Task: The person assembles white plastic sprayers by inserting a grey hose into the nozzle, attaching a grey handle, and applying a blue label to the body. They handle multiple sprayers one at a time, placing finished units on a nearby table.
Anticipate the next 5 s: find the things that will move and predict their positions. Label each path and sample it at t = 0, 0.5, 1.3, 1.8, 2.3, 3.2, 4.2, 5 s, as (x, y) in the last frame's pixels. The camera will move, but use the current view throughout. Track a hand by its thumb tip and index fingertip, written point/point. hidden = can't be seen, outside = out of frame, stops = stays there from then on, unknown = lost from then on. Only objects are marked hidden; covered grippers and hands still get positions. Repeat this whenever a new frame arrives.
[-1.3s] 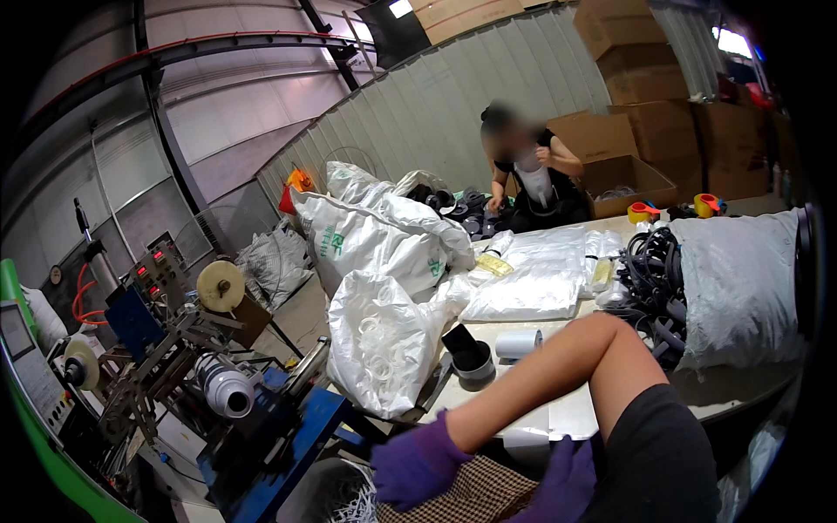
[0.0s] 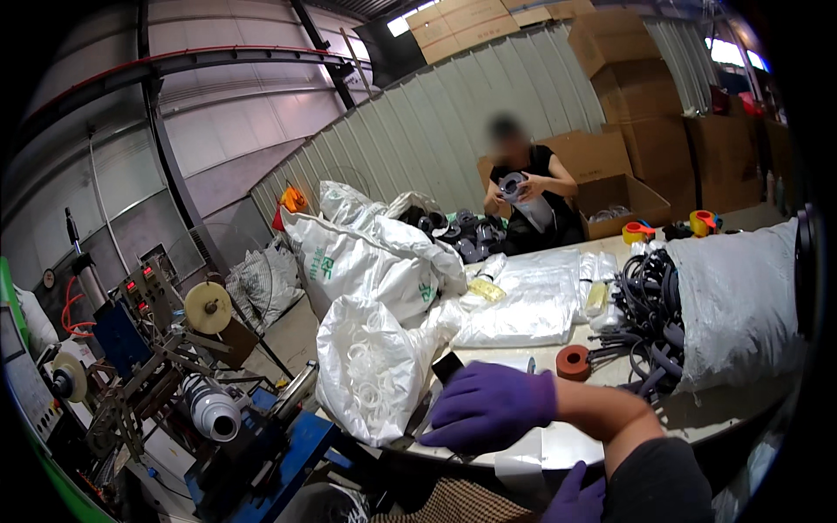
left hand: (581, 460)/(642, 453) (624, 451)/(660, 446) (671, 456)/(677, 420) (691, 453)/(702, 442) (683, 452)/(694, 435) (686, 473)/(700, 451) (693, 489)/(716, 449) (682, 459)/(704, 446)
right hand: (456, 444)/(424, 439) (461, 359)/(450, 357) (349, 229)/(339, 231) (337, 260)/(327, 261) (346, 286)/(328, 289) (357, 279)/(333, 284) (324, 220)/(304, 232) (344, 249)/(322, 260)

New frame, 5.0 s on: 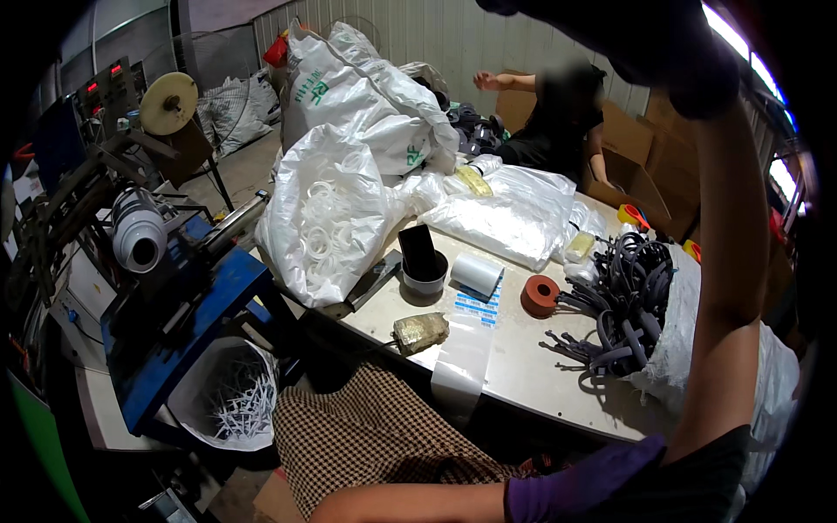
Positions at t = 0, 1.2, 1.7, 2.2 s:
left hand: (646, 445)/(657, 443) (325, 471)/(321, 474) outside outside
right hand: outside (364, 424)/(354, 427) (379, 412)/(372, 417) (364, 445)/(357, 446)

